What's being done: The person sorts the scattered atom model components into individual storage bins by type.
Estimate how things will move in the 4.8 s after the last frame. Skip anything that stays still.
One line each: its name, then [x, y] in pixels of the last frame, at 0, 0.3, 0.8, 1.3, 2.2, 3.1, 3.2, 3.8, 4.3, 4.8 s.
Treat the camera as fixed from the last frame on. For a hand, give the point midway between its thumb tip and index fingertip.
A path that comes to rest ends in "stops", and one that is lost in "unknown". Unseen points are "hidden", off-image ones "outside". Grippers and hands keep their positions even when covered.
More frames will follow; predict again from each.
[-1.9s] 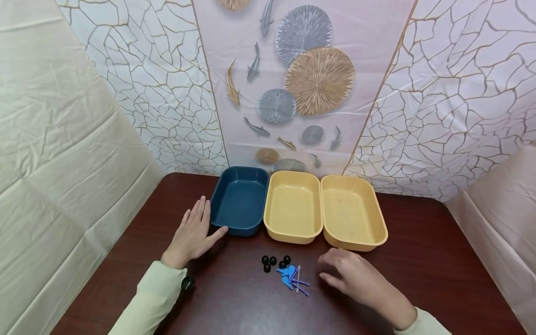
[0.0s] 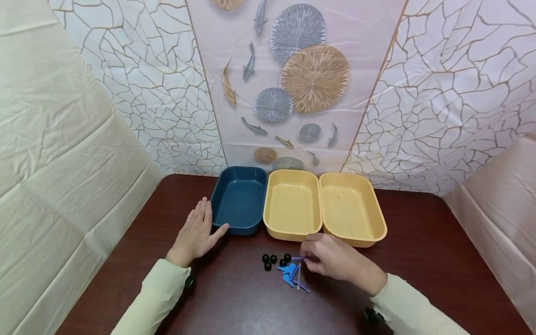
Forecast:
purple bond stick: [298, 259] [293, 245] [273, 220] [255, 206] [238, 210] [231, 223] stops
right hand: [310, 259] [305, 245] [286, 222] [266, 208] [249, 203] [277, 211] [281, 215] [314, 242] [317, 273] [313, 288]

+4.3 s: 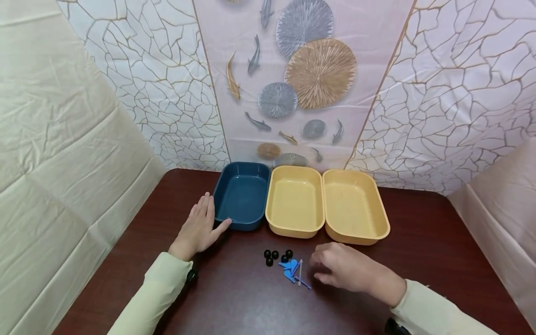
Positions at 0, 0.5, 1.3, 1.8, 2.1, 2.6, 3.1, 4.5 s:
purple bond stick: [305, 284] [305, 284] [304, 282] [302, 277] [302, 271] [297, 257] [287, 236] [245, 202]
right hand: [319, 271] [315, 285] [313, 285] [314, 280] [314, 273] [311, 261] [299, 238] [257, 205]

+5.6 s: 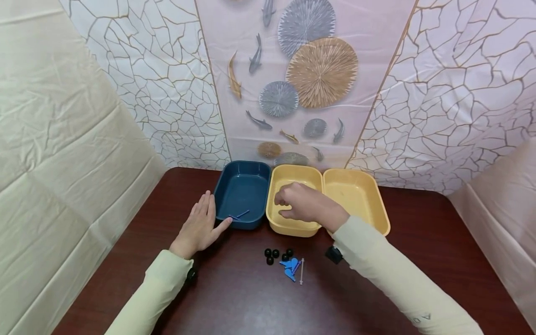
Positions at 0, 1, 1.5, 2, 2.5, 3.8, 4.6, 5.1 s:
white bond stick: [302, 271] [302, 271] [302, 271] [302, 271] [302, 271] [304, 258] [287, 231] [270, 213]
right hand: [284, 210] [309, 246] [310, 258] [310, 261] [314, 263] [318, 249] [301, 224] [285, 208]

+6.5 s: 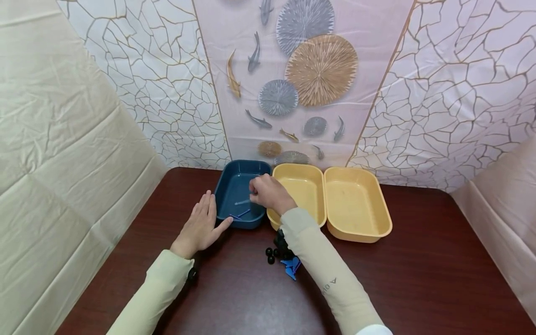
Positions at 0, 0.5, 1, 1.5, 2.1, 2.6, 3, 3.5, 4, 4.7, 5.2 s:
white bond stick: [244, 202] [245, 180] stops
purple bond stick: [298, 267] [298, 267] [298, 267] [298, 267] [298, 267] [298, 267] [298, 267] [299, 269] [301, 263] [295, 242] [281, 224]
right hand: [257, 194] [269, 194] [287, 206] [303, 227] [311, 251] [307, 262] [308, 265] [310, 265] [312, 259] [307, 238] [292, 223]

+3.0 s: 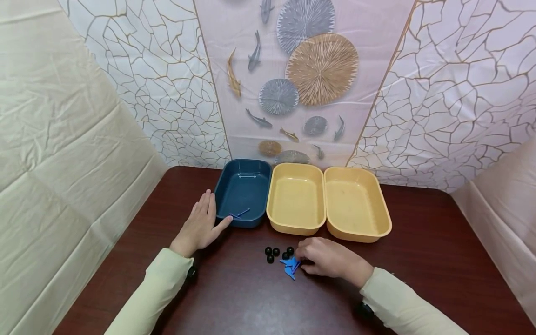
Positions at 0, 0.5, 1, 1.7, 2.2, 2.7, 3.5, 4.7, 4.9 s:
purple bond stick: [297, 266] [299, 269] [300, 263] [294, 241] [281, 223] [261, 207] [244, 209] [232, 200] [232, 200]
right hand: [307, 264] [310, 265] [311, 258] [307, 238] [292, 223] [274, 206] [254, 199] [293, 226] [294, 236]

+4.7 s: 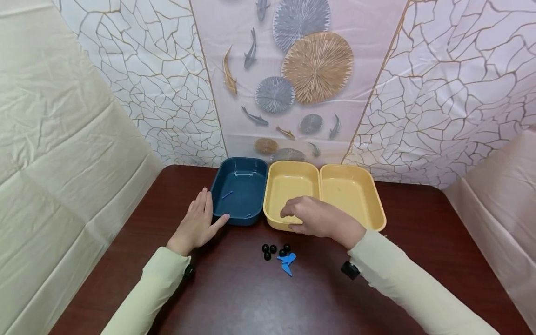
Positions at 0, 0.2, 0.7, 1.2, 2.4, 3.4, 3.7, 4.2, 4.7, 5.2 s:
black atom ball: [286, 248] [286, 248] [286, 248] [286, 248] [299, 244] [304, 200] [299, 200] [294, 203] stops
right hand: [290, 223] [291, 233] [292, 246] [292, 247] [304, 245] [310, 203] [304, 203] [301, 205] [306, 200] [310, 204]

